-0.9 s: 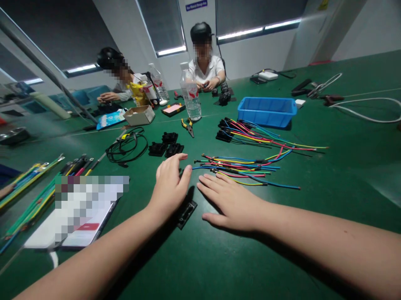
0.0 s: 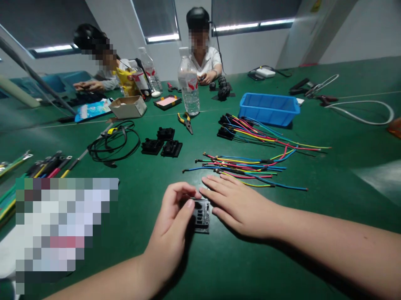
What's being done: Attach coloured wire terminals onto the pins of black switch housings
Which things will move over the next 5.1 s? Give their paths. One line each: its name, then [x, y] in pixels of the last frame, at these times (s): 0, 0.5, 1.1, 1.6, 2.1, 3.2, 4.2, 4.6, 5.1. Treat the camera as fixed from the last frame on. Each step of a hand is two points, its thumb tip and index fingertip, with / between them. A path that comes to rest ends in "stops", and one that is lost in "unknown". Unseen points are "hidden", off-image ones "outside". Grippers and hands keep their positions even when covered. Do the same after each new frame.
black switch housing: [200, 215] [197, 218] [204, 214] [205, 213] [208, 213] stops
left hand: [191, 198]/[194, 192] [200, 208]/[203, 202] [209, 224]/[212, 202] [210, 220]/[212, 195] [210, 222]/[213, 196] [200, 221]/[211, 197] [202, 221]/[211, 198] stops
right hand: [213, 212]/[200, 192] [212, 236]/[200, 193] [219, 228]/[204, 195] [220, 225]/[206, 192] stops

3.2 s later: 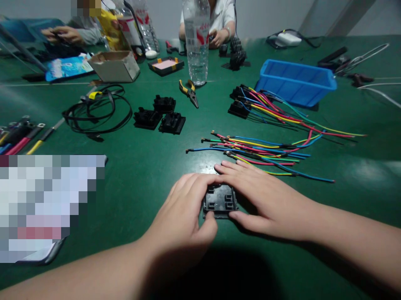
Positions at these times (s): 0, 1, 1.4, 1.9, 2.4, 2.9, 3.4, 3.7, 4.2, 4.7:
bunch of coloured wires: [256, 162] [256, 162] [256, 162] [256, 162] [256, 162] [253, 160] [252, 161] [253, 161] [250, 166] [247, 173]

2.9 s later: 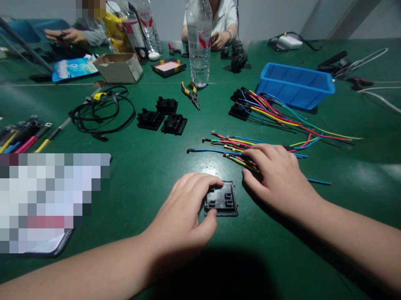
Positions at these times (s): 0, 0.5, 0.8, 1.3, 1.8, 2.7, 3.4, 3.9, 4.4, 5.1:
red wire with terminal: hidden hidden hidden hidden hidden [235, 162] [230, 176] [228, 192] [225, 186] [227, 191]
bunch of coloured wires: [252, 161] [251, 162] [252, 162] [249, 167] [245, 173] [243, 173] [250, 172] [250, 172] [245, 174] [246, 159]
left hand: [209, 211]/[222, 188] [209, 210]/[222, 188] [209, 210]/[222, 188] [210, 209]/[223, 188] [210, 208]/[223, 189] [210, 209]/[223, 189] [202, 181]/[198, 163] [201, 178]/[206, 181] [199, 175]/[202, 176] [206, 181]/[213, 178]
right hand: [246, 169]/[244, 156] [245, 169]/[243, 156] [245, 170]/[243, 156] [244, 172]/[239, 166] [247, 176]/[239, 177] [249, 176]/[238, 179] [264, 204]/[243, 210] [257, 234]/[240, 230] [253, 190]/[242, 159] [243, 197]/[234, 185]

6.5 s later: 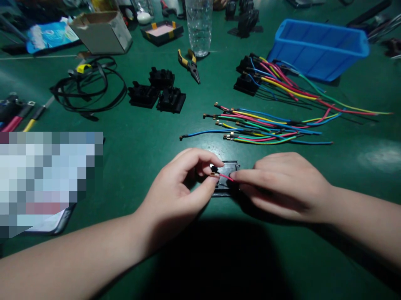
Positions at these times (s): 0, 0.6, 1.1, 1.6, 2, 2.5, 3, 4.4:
left hand: [214, 175]/[221, 167] [213, 186]/[224, 170] [212, 180]/[220, 170] [211, 179]/[219, 168] [210, 178]/[220, 170] [217, 181]/[221, 174] [216, 181]/[223, 175] [212, 179]/[222, 176]

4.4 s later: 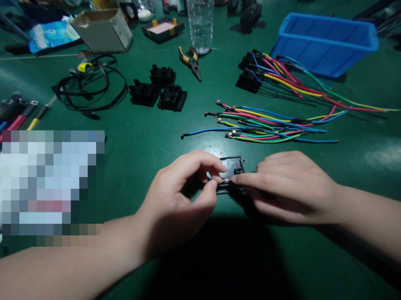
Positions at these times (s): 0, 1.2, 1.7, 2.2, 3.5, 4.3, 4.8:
left hand: [214, 178]/[224, 175] [216, 179]/[227, 176] [215, 180]/[226, 173] [215, 179]/[227, 176] [216, 184]/[222, 169] [215, 192]/[223, 169] [216, 186]/[226, 173]

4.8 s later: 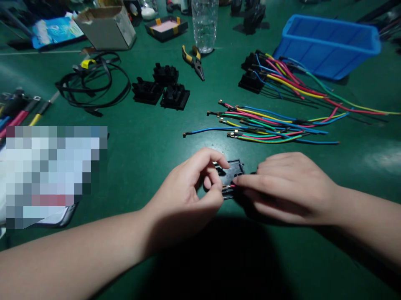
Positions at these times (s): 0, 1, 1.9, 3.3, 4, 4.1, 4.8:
left hand: [217, 184]/[228, 171] [220, 188]/[230, 175] [222, 188]/[229, 175] [225, 182]/[229, 181] [224, 180]/[225, 160] [224, 180]/[224, 160] [219, 180]/[223, 163]
right hand: [249, 194]/[235, 187] [247, 188]/[247, 186] [243, 190]/[240, 180] [242, 189]/[232, 174] [237, 185]/[232, 160] [239, 185]/[232, 161] [243, 184]/[231, 165]

